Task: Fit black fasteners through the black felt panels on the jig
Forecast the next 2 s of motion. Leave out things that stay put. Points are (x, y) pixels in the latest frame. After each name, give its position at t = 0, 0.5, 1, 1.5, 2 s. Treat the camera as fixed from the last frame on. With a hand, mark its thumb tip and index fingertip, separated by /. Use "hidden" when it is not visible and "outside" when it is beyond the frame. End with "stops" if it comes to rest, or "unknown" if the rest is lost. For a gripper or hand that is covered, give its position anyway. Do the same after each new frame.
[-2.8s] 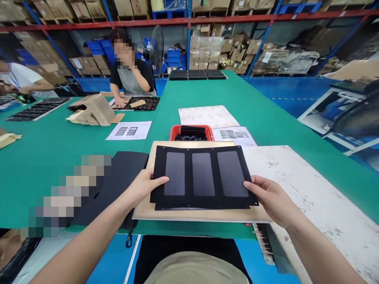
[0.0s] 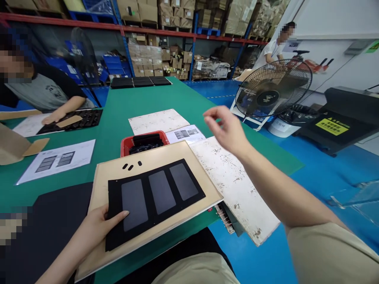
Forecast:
black panel with three windows: (161, 193) (161, 194) (160, 196) (159, 196) (154, 199)
left hand: (130, 209)/(119, 218) (127, 212)/(121, 212) (116, 223)/(114, 217) (102, 201)/(106, 192) (103, 199)/(107, 202)
right hand: (204, 124)/(201, 122) (187, 192)/(185, 172) (191, 193)/(185, 174) (180, 186)/(174, 165) (119, 203)/(110, 198)

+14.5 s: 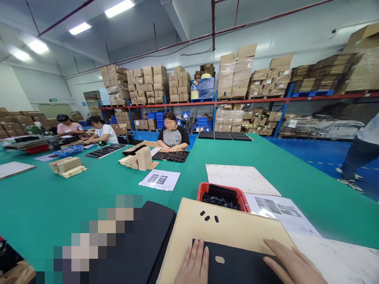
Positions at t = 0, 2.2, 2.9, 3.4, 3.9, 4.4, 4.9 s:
black sheet with oval hole: (243, 270) hidden outside outside outside outside outside
small black oval fastener: hidden (215, 216) (277, 201) (240, 230) (232, 245) (230, 248) (225, 266)

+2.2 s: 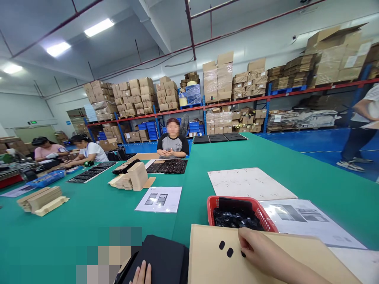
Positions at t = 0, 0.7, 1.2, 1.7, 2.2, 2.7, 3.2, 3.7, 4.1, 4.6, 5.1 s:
small black oval fastener: (243, 253) (343, 232) outside outside outside outside outside outside outside outside outside
right hand: (252, 247)/(250, 248) (353, 226)/(344, 228) outside outside outside outside outside outside outside outside outside

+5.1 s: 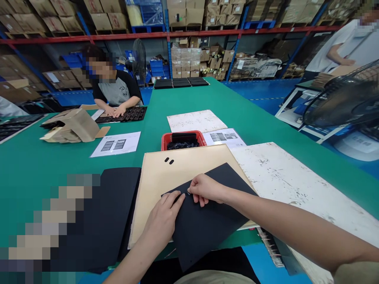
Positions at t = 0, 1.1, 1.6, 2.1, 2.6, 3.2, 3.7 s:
black sheet with oval hole: (209, 215) (210, 213) (212, 215) (213, 209) (212, 211) (201, 192) (202, 186)
small black oval fastener: (187, 192) (189, 193) (190, 192) (191, 192) (188, 193) (183, 176) (183, 175)
left hand: (170, 208)/(186, 196) (171, 205)/(189, 191) (170, 203)/(188, 191) (179, 201)/(191, 192) (172, 202)/(188, 192) (175, 191)/(182, 180) (183, 224)/(181, 176)
right hand: (189, 191)/(192, 196) (201, 179)/(198, 181) (204, 194)/(193, 190) (202, 207)/(189, 196) (203, 200)/(189, 192) (197, 180)/(187, 176) (214, 238)/(206, 207)

